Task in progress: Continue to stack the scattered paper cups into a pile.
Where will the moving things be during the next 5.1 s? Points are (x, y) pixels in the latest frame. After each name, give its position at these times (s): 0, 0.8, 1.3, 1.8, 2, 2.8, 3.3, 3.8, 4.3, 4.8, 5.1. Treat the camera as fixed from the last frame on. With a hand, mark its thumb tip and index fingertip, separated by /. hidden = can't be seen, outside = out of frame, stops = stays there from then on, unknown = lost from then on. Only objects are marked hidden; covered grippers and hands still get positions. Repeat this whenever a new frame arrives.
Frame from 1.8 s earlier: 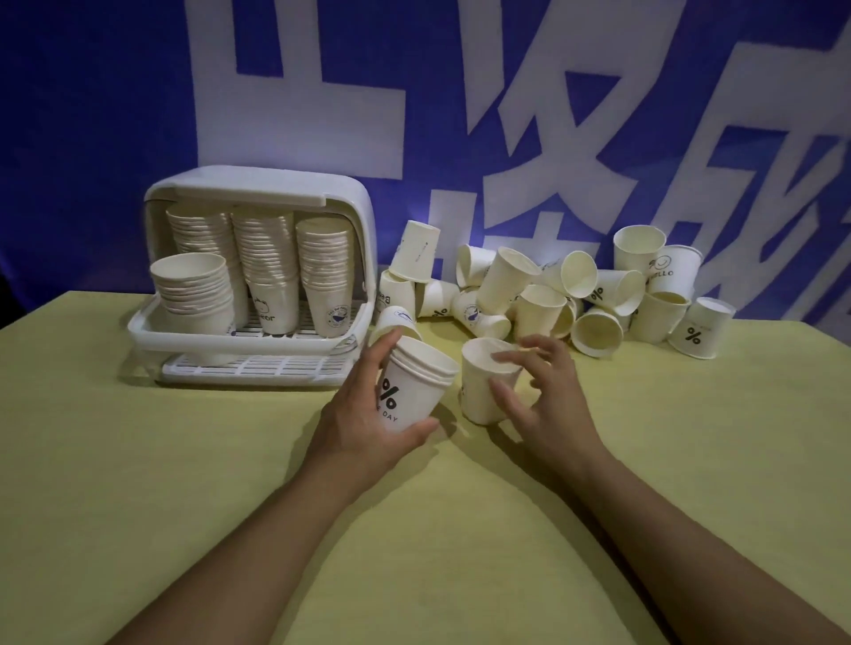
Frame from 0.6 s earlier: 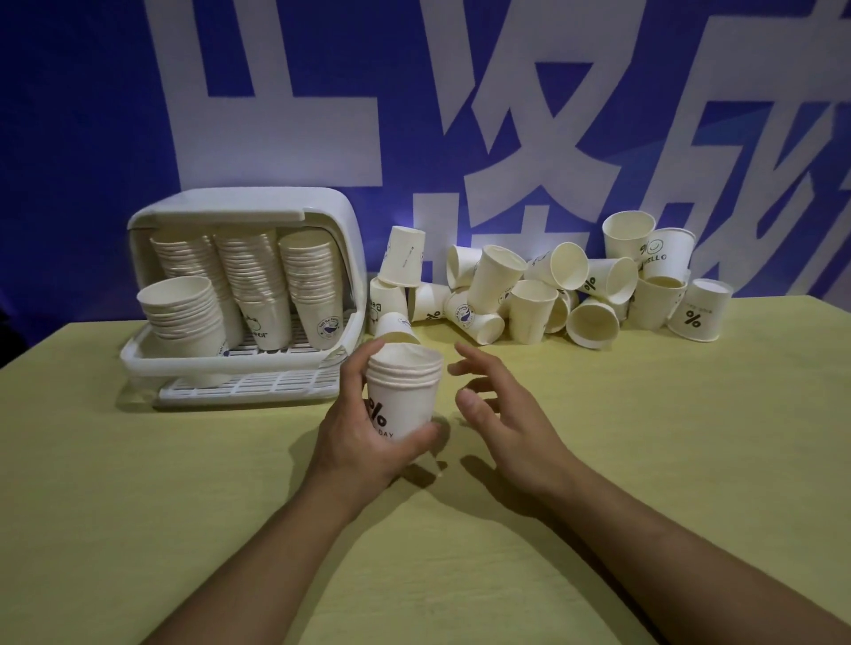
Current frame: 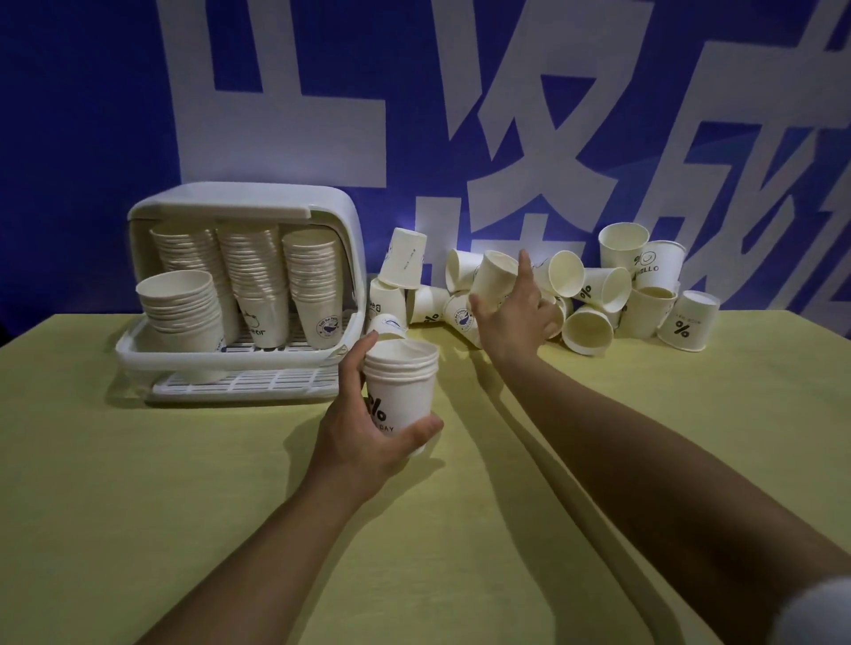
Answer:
stack of paper cups with % print: (400, 388) (440, 406) (597, 421) (615, 368) (614, 370) (632, 393) (641, 400) (623, 374) (606, 366) (606, 365) (624, 377)
paper cup with blue logo: (493, 281) (506, 295) (630, 347) hidden hidden hidden hidden hidden hidden hidden hidden
paper cup with % print: (689, 321) (689, 321) (689, 321) (689, 321) (693, 316) (655, 318) (651, 322) hidden hidden hidden hidden
paper cup with HELLO smiley: (658, 265) (658, 265) (658, 265) (658, 265) (658, 265) (658, 265) (658, 265) (658, 265) (661, 262) (693, 245) (693, 278)
left hand: (441, 424)/(381, 335) (481, 454)/(418, 334) (634, 473)/(557, 326) (651, 405)/(603, 320) (646, 408)/(603, 322) (669, 425)/(622, 324) (685, 429)/(619, 317) (665, 402)/(600, 314) (648, 391)/(579, 307) (647, 394)/(581, 308) (657, 410)/(607, 316)
right hand: (475, 291)/(528, 252) (508, 291)/(551, 237) (622, 346)/(651, 285) (680, 309)/(702, 289) (688, 305)/(708, 287) (689, 325)/(698, 315) (660, 335)/(710, 284) (656, 344)/(651, 311) (659, 263)/(698, 244) (681, 237)/(739, 213) (694, 275)/(750, 238)

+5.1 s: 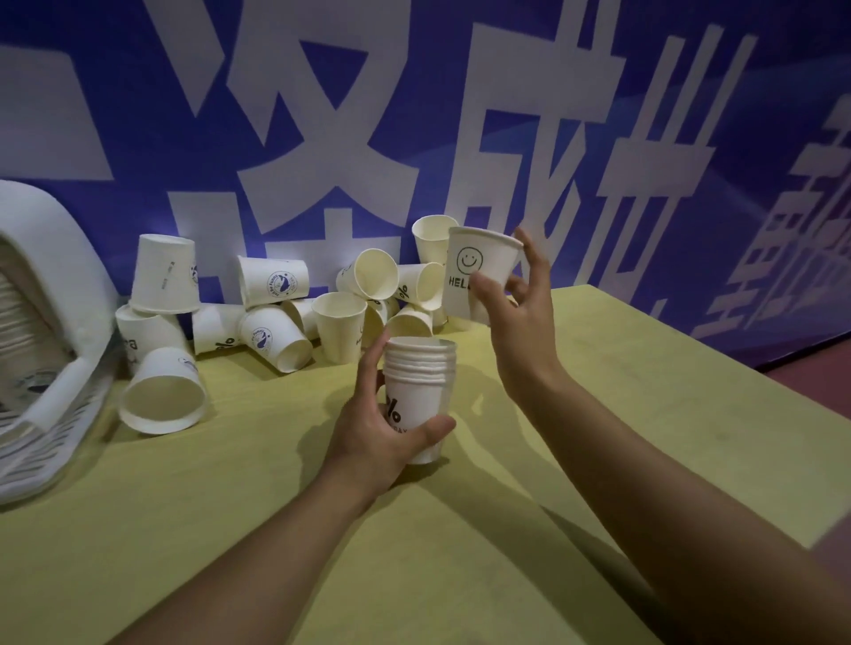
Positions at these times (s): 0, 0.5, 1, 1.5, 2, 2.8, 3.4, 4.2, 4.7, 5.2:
stack of paper cups with % print: (418, 395) (403, 387) (393, 383) (395, 382) (421, 397) (383, 376) (386, 374) (397, 383) stops
left hand: (456, 424)/(391, 328) (448, 415)/(363, 316) (438, 400)/(357, 318) (439, 401)/(358, 314) (461, 428)/(393, 319) (422, 379)/(339, 312) (414, 380)/(338, 314) (443, 390)/(365, 314) (433, 396)/(361, 315) (431, 394)/(363, 314)
right hand: (476, 272)/(522, 229) (437, 344)/(422, 313) (458, 309)/(494, 278) (468, 288)/(510, 269) (465, 287)/(506, 251) (444, 287)/(464, 258) (410, 241)/(448, 208) (415, 331)/(412, 303) (469, 305)/(486, 270) (480, 285)/(494, 277)

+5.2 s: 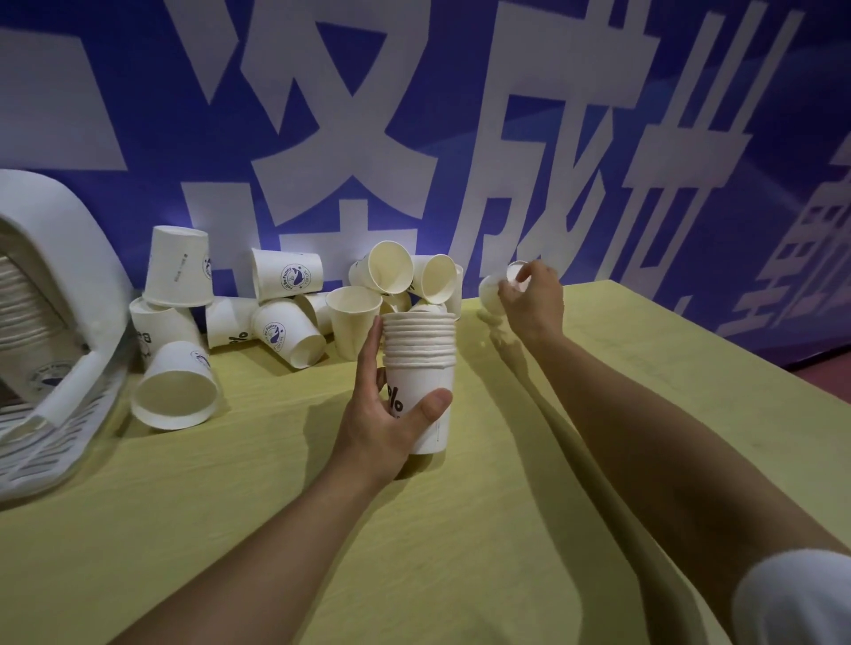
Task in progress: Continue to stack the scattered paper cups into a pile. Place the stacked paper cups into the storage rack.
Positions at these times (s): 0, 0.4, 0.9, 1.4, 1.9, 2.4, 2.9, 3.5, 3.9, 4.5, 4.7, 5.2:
stack of paper cups with % print: (419, 379) (450, 402) (463, 415) (438, 397) (333, 434) outside outside (59, 613) (48, 608) (13, 566) outside outside
paper cup with blue logo: (503, 289) (497, 307) (488, 314) hidden hidden hidden hidden hidden hidden hidden hidden hidden
paper cup with blue logo: (175, 386) (175, 386) (175, 386) (175, 386) (175, 386) (175, 386) (194, 359) (185, 374) (101, 404) hidden hidden hidden
left hand: (453, 394)/(382, 309) (480, 422)/(432, 325) (490, 437)/(445, 332) (470, 416)/(395, 316) (377, 454)/(272, 334) (58, 540)/outside (48, 550)/outside outside/(54, 427) (79, 635)/(13, 423) (76, 599)/outside (51, 581)/outside outside
right hand: (502, 278)/(517, 270) (517, 318)/(528, 297) (500, 328)/(535, 283) (466, 355)/(470, 317) (356, 394)/(353, 336) (175, 332)/(185, 335) (177, 357)/(221, 350) (182, 394)/(224, 331) (140, 411)/(143, 352) (57, 430)/(29, 386) (74, 409)/(45, 415) (117, 417)/(100, 402)

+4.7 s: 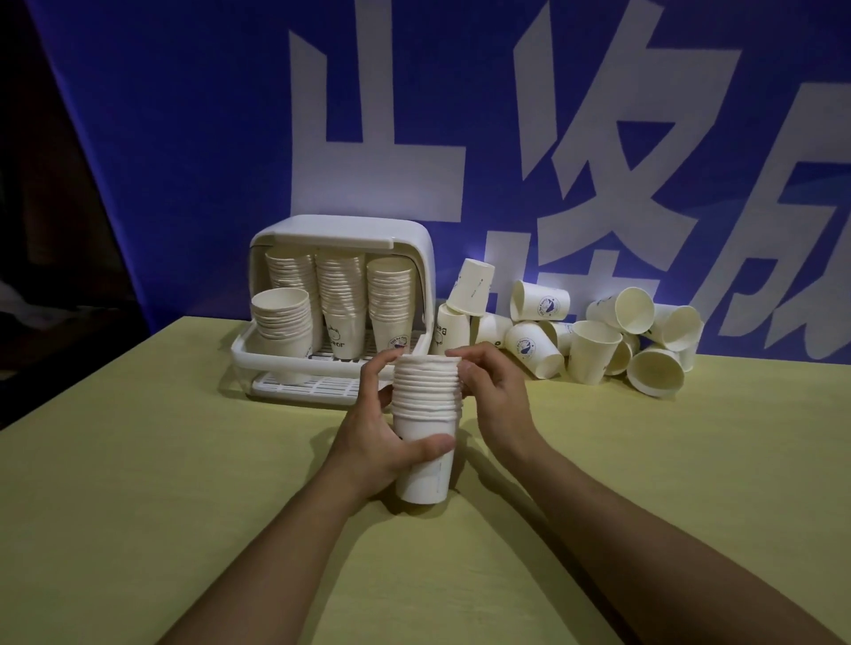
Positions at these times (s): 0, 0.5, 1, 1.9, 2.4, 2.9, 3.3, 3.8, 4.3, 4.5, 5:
stack of paper cups with % print: (425, 427) (403, 397) (357, 298) (337, 322) stops
paper cup with HELLO smiley: (592, 351) (592, 351) (592, 351) (592, 351) (592, 351) (592, 351) (590, 346) (559, 405) (518, 418) (512, 418) (521, 422)
white paper cup: (624, 311) (624, 311) (624, 311) (624, 311) (624, 311) (624, 311) (624, 311) (624, 311) (624, 311) (590, 315) (600, 299)
left hand: (454, 445)/(406, 350) (411, 379)/(369, 329) (373, 301)/(321, 250) (353, 332)/(312, 296) (445, 345)/(430, 330) (565, 474)/(573, 453) (549, 461)/(556, 441) (556, 463)/(526, 386) (550, 448)/(496, 361) (543, 444)/(492, 358) (552, 448)/(508, 360)
right hand: (462, 359)/(447, 359) (448, 374)/(440, 363) (435, 388)/(425, 383) (435, 389)/(422, 386) (492, 351)/(480, 340) (594, 357)/(626, 341) (568, 345)/(618, 323) (550, 407)/(577, 361) (579, 360)/(592, 324) (589, 347)/(599, 294) (578, 323)/(614, 276)

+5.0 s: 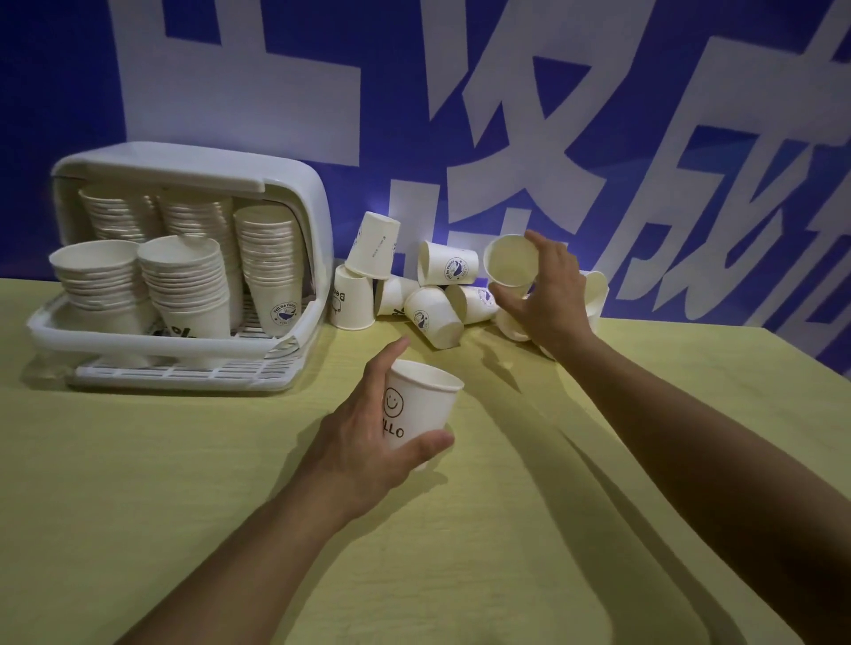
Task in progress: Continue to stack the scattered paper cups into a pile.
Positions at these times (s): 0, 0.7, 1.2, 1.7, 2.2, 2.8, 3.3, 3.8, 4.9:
paper cup with HELLO smiley: (418, 406) (423, 432) (428, 414) (438, 408) (447, 428) (461, 445) (435, 432) (431, 428) (477, 460)
white paper cup: (512, 262) (440, 444) hidden hidden hidden hidden hidden hidden hidden
paper cup with % print: (593, 290) (593, 290) (576, 287) (581, 281) (537, 321) (475, 388) hidden hidden hidden
paper cup with green print: (571, 338) (571, 338) (571, 338) (571, 338) (571, 338) (571, 338) (571, 338) (578, 334) (480, 358)
left hand: (451, 433)/(404, 333) (464, 448)/(422, 351) (453, 440)/(418, 346) (456, 447)/(424, 349) (467, 454)/(431, 337) (480, 473)/(433, 338) (459, 450)/(422, 359) (461, 451)/(423, 354) (483, 476)/(453, 356)
right hand: (488, 288)/(526, 236) (453, 376)/(426, 362) (560, 302)/(600, 269) (566, 282)/(609, 256) (576, 306)/(565, 293) (501, 378)/(466, 348) (525, 350)/(537, 319) (579, 323)/(597, 329) (506, 353)/(504, 367)

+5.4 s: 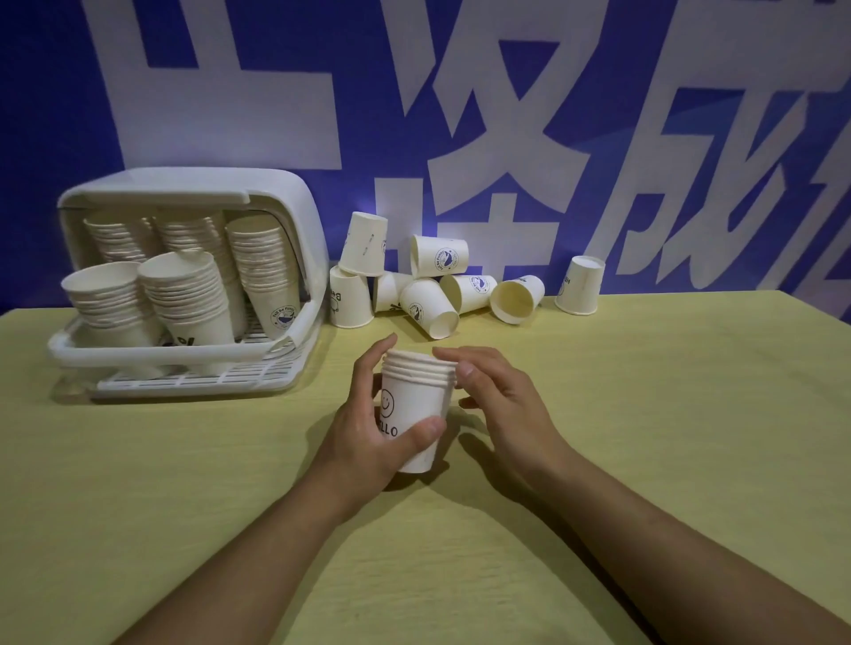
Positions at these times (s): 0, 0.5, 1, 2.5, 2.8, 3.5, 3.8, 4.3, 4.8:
paper cup with HELLO smiley: (414, 412) (400, 396) (404, 398) (404, 402) (395, 392) (397, 392) (399, 394) (400, 397) (418, 410)
paper cup with blue logo: (516, 299) (516, 299) (516, 299) (516, 299) (516, 299) (521, 300) (513, 302) (520, 305) (490, 324)
left hand: (452, 421)/(398, 333) (431, 408)/(378, 328) (434, 407)/(385, 324) (426, 408)/(383, 328) (415, 395)/(373, 321) (417, 396)/(373, 319) (421, 400)/(376, 320) (420, 401)/(379, 321) (442, 425)/(405, 330)
right hand: (461, 359)/(436, 348) (548, 292)/(563, 262) (580, 282)/(594, 272) (450, 364)/(434, 333) (488, 321)/(495, 290) (526, 284)/(536, 290) (504, 293)/(532, 267) (508, 328)/(528, 278) (482, 321)/(529, 273)

